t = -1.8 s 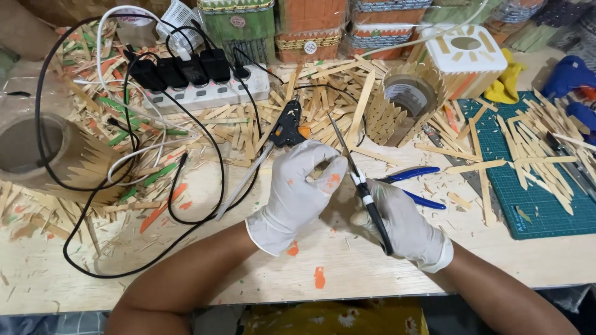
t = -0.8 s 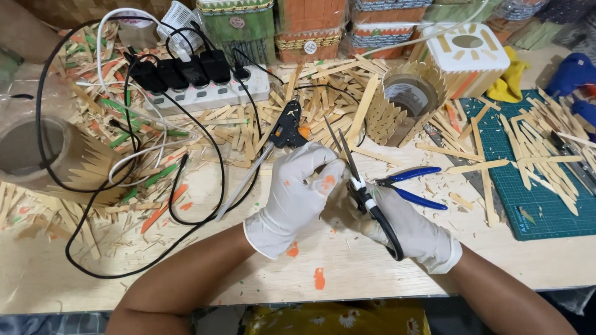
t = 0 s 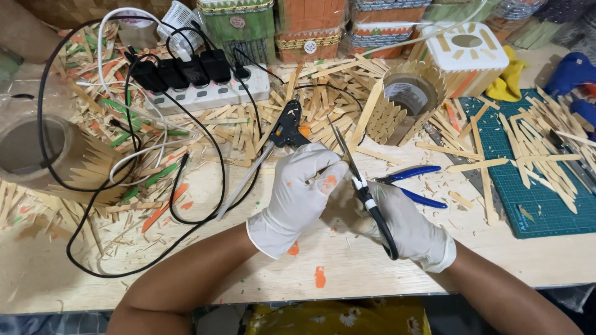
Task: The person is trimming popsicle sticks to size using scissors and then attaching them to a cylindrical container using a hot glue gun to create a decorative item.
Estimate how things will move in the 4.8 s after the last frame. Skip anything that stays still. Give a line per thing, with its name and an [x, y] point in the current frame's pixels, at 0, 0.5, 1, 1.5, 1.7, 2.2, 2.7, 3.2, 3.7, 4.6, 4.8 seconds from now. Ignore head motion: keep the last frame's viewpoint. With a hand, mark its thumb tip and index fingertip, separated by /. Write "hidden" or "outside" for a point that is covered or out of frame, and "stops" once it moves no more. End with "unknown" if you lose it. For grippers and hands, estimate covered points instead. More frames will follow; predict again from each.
black and white scissors: [362, 189] [360, 186] [375, 174] [366, 179] stops
wooden popsicle stick: [364, 119] [357, 115] [368, 128] [356, 136] [353, 137] [354, 142] [353, 144] [352, 144] [349, 138] [353, 145] [353, 145]
left hand: [347, 164]/[342, 176] [337, 159]/[334, 178] [354, 168]/[350, 177] [350, 160]/[340, 157] [350, 161]/[344, 161] [349, 165]/[345, 158] [352, 167]/[347, 156] [350, 166]/[345, 156] [348, 160]/[344, 148] [350, 168]/[345, 154] [349, 167]/[344, 153]
right hand: [348, 219]/[365, 213] [334, 221]/[354, 203] [358, 204]/[369, 196] [346, 211]/[359, 199] [351, 211]/[363, 200] [348, 213]/[364, 201] [350, 210]/[369, 202] [350, 210]/[368, 200] [356, 209]/[366, 203] [355, 209]/[369, 203] [355, 208]/[371, 205]

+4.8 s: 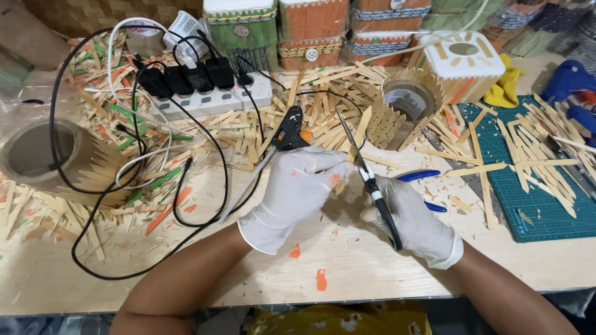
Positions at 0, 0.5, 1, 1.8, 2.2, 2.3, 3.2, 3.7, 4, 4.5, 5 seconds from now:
wooden popsicle stick: [354, 149] [352, 150] [341, 143] [346, 172] [342, 176] stops
left hand: [351, 171]/[346, 157] [349, 169]/[345, 156] [334, 149]/[335, 141] [348, 162]/[347, 154] [351, 163]/[345, 152] [350, 165]/[345, 153] [351, 165]/[347, 154] [349, 165]/[347, 157] [350, 163]/[345, 152] [351, 162]/[346, 154] [352, 165]/[347, 161]
right hand: [357, 211]/[371, 208] [354, 211]/[369, 204] [351, 213]/[362, 206] [353, 206]/[370, 200] [350, 207]/[366, 203] [350, 209]/[364, 201] [352, 211]/[366, 201] [348, 205]/[364, 202] [351, 211]/[364, 203] [350, 216]/[363, 201] [344, 219]/[368, 199]

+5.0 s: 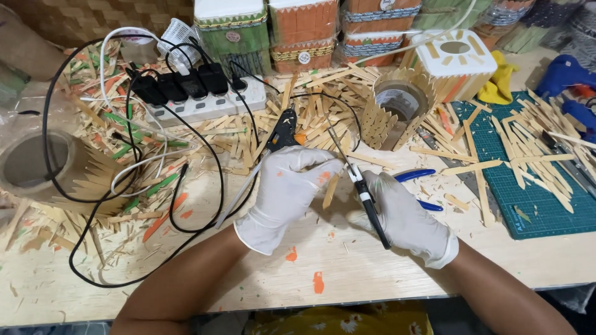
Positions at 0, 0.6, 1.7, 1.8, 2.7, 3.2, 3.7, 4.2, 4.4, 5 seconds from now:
black and white scissors: [359, 185] [359, 185] [358, 183] [358, 183] [413, 154] [378, 173] [422, 152] [376, 169] [360, 176] [357, 182]
wooden popsicle stick: [334, 177] [335, 175] [334, 178] [334, 178] [339, 164] hidden hidden hidden hidden hidden
wooden popsicle stick: hidden hidden hidden hidden hidden hidden [340, 151] [331, 117] [340, 115] [352, 122]
left hand: [344, 167]/[339, 164] [339, 167]/[335, 161] [338, 165]/[334, 159] [337, 165]/[334, 159] [340, 176]/[338, 170] [339, 183]/[333, 174] [361, 187]/[357, 176] [338, 159]/[334, 156] [340, 160]/[333, 152] [349, 170]/[340, 160]
right hand: [338, 221]/[362, 201] [337, 223]/[365, 198] [347, 206]/[363, 198] [348, 205]/[363, 196] [369, 171]/[384, 157] [355, 189]/[367, 177] [365, 170]/[381, 168] [350, 194]/[354, 187] [339, 204]/[348, 203] [334, 209]/[349, 205]

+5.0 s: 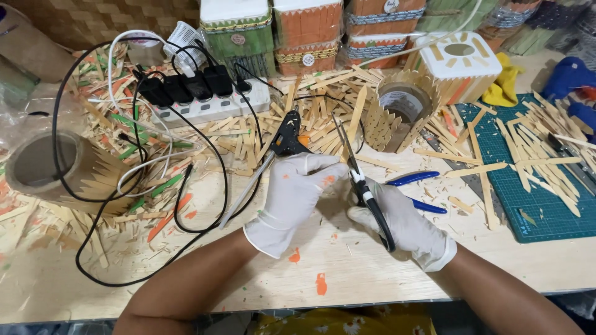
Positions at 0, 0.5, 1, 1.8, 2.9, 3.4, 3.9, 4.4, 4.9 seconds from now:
black and white scissors: [359, 183] [360, 183] [360, 183] [361, 183] [361, 183] [362, 184] [363, 185] [359, 182] [373, 169]
wooden popsicle stick: [355, 124] [354, 124] [355, 125] [349, 125] [355, 128] [354, 129] [352, 129] [349, 127] [357, 137]
right hand: [337, 210]/[351, 206] [340, 212]/[355, 204] [340, 209]/[355, 205] [338, 201]/[359, 203] [346, 210]/[352, 206] [339, 212]/[352, 208] [341, 211]/[360, 210] [341, 211]/[362, 208] [358, 194]/[369, 195]

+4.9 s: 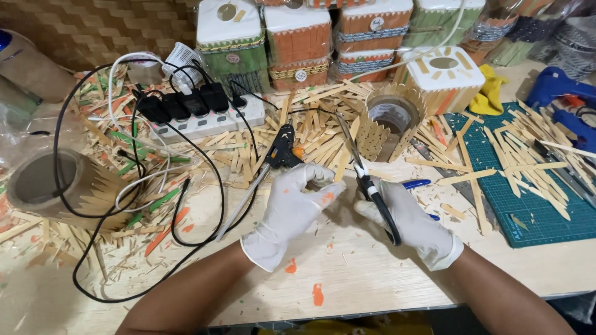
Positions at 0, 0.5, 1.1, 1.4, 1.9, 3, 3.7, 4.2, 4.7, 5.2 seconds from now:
black and white scissors: [365, 180] [355, 186] [353, 191] [353, 193] [353, 193] [351, 196] stops
wooden popsicle stick: [347, 150] [335, 161] [336, 169] [336, 171] [336, 172] [337, 173] [331, 165] [340, 175] stops
left hand: [342, 190]/[334, 182] [339, 178]/[334, 171] [340, 183]/[333, 175] [344, 188]/[334, 177] [344, 189]/[336, 178] [343, 190]/[336, 180] [338, 182]/[329, 169] [344, 192]/[339, 179] [342, 192]/[335, 176] [341, 195]/[336, 181]
right hand: [351, 204]/[362, 205] [339, 213]/[358, 214] [334, 224]/[351, 213] [340, 221]/[354, 213] [343, 223]/[355, 215] [337, 218]/[359, 217] [342, 223]/[352, 221] [346, 222]/[354, 221] stops

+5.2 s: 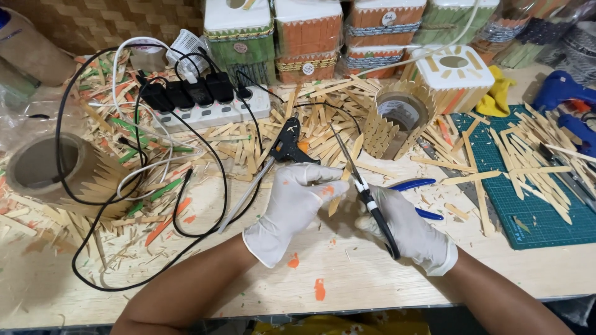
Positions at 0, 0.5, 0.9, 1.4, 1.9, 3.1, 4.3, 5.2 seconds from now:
black and white scissors: [364, 194] [362, 192] [362, 184] [461, 208] [489, 175] [481, 167] stops
blue-handled cutting pliers: [410, 194] [410, 194] [410, 194] [410, 194] [410, 194] [361, 186] [354, 190] [350, 189]
wooden popsicle stick: [346, 174] [344, 174] [341, 163] [326, 149] [336, 154] [314, 142] [316, 161] [320, 162]
left hand: [347, 190]/[343, 176] [349, 188]/[341, 171] [347, 177]/[339, 164] [331, 163]/[325, 155] [335, 172]/[333, 157] [318, 169]/[318, 153] [329, 183]/[327, 176] [338, 184]/[330, 180]
right hand: [349, 219]/[362, 214] [340, 220]/[360, 213] [342, 210]/[359, 203] [446, 235]/[454, 217] [493, 193]/[517, 181] [351, 192]/[352, 170] [349, 196]/[346, 182] [354, 190]/[346, 193]

